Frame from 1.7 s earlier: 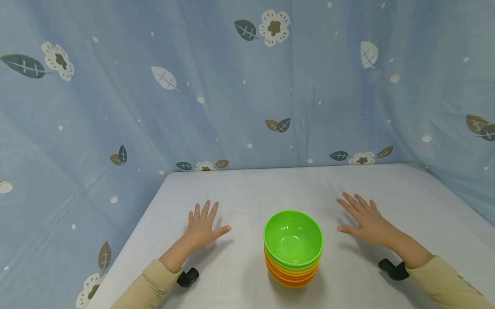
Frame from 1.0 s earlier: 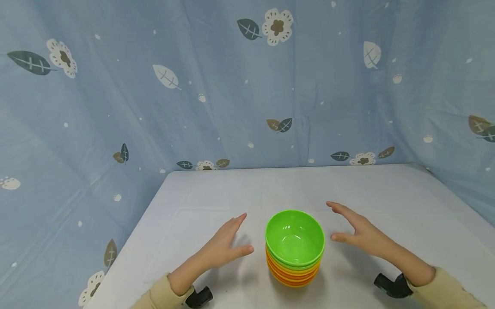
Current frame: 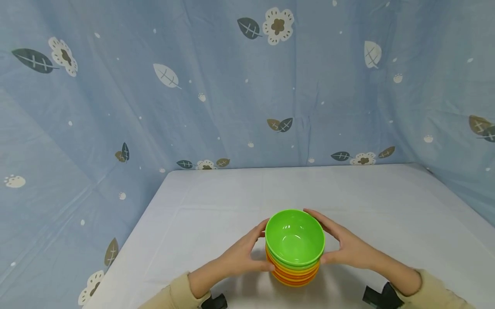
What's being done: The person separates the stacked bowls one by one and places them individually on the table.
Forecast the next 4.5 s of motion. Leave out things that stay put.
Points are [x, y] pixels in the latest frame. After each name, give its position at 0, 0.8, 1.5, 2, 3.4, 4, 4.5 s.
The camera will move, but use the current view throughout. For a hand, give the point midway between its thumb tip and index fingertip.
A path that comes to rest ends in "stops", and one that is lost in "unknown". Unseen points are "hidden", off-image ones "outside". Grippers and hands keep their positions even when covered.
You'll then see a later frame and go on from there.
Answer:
green plastic bowl: [295, 237] [294, 237] [297, 233] [315, 216] [368, 177] [377, 176] [375, 179]
right hand: [310, 232] [303, 234] [307, 229] [327, 215] [383, 180] stops

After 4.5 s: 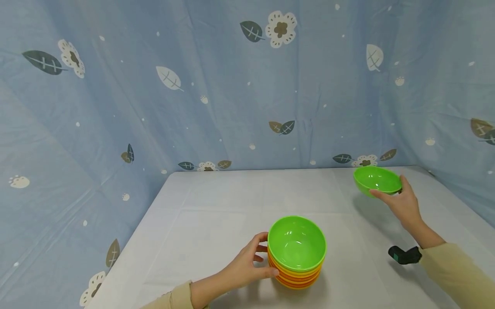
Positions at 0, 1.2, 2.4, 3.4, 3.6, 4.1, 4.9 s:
green plastic bowl: [377, 181] [363, 185] [351, 187] [366, 192] [376, 193] [379, 194] [382, 192]
right hand: [389, 182] [384, 186] [371, 190] [388, 194] [399, 194] stops

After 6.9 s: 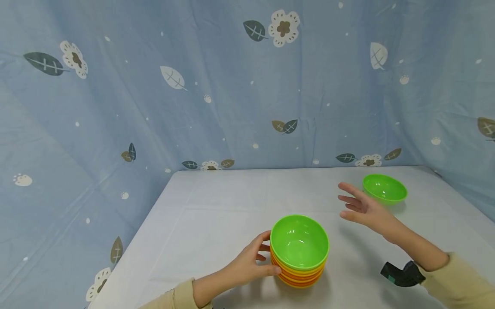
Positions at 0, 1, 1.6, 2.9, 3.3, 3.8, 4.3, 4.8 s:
green plastic bowl: [299, 242] [299, 242] [299, 242] [306, 230] [310, 219] [311, 201] [309, 191] [305, 187]
right hand: [341, 199] [311, 236] [306, 240] [316, 230] [319, 220] [321, 203] [317, 193] [312, 189]

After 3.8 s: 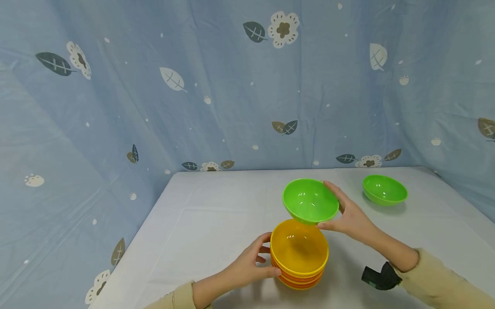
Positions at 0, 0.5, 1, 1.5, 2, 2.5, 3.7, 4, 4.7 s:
green plastic bowl: [310, 202] [309, 192] [305, 187] [303, 188] [304, 189] [307, 187] [316, 186] stops
right hand: [321, 204] [317, 193] [311, 190] [308, 190] [308, 191] [312, 190] [323, 189] [325, 189] [329, 191]

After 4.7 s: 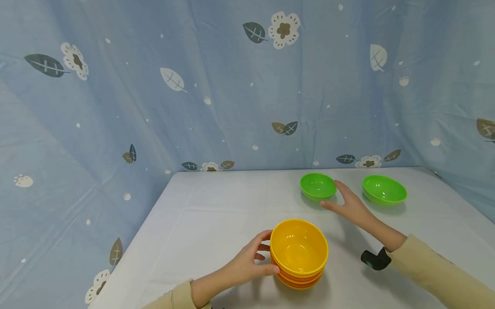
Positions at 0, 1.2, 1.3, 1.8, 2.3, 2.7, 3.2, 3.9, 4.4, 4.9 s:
yellow plastic bowl: [299, 247] [299, 247] [299, 247] [299, 247] [300, 246] [300, 244] [296, 233] [284, 212] [274, 196] [268, 187]
left hand: [278, 249] [282, 244] [282, 243] [287, 242] [292, 246] [289, 243] [287, 231] [274, 211] [264, 196] [259, 187]
right hand: [329, 192] [316, 245] [314, 248] [312, 259] stops

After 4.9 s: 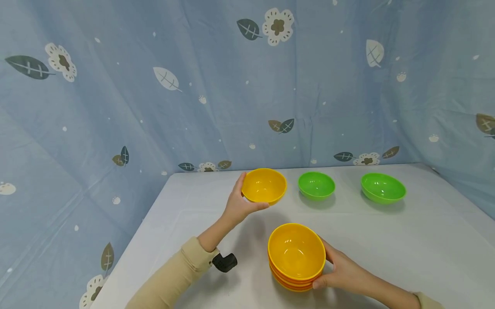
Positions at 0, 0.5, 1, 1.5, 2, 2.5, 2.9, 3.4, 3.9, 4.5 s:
left hand: [255, 187] [253, 184] [251, 183] [250, 185] [250, 188] [250, 191] [248, 192] [248, 190] [248, 188] [244, 190]

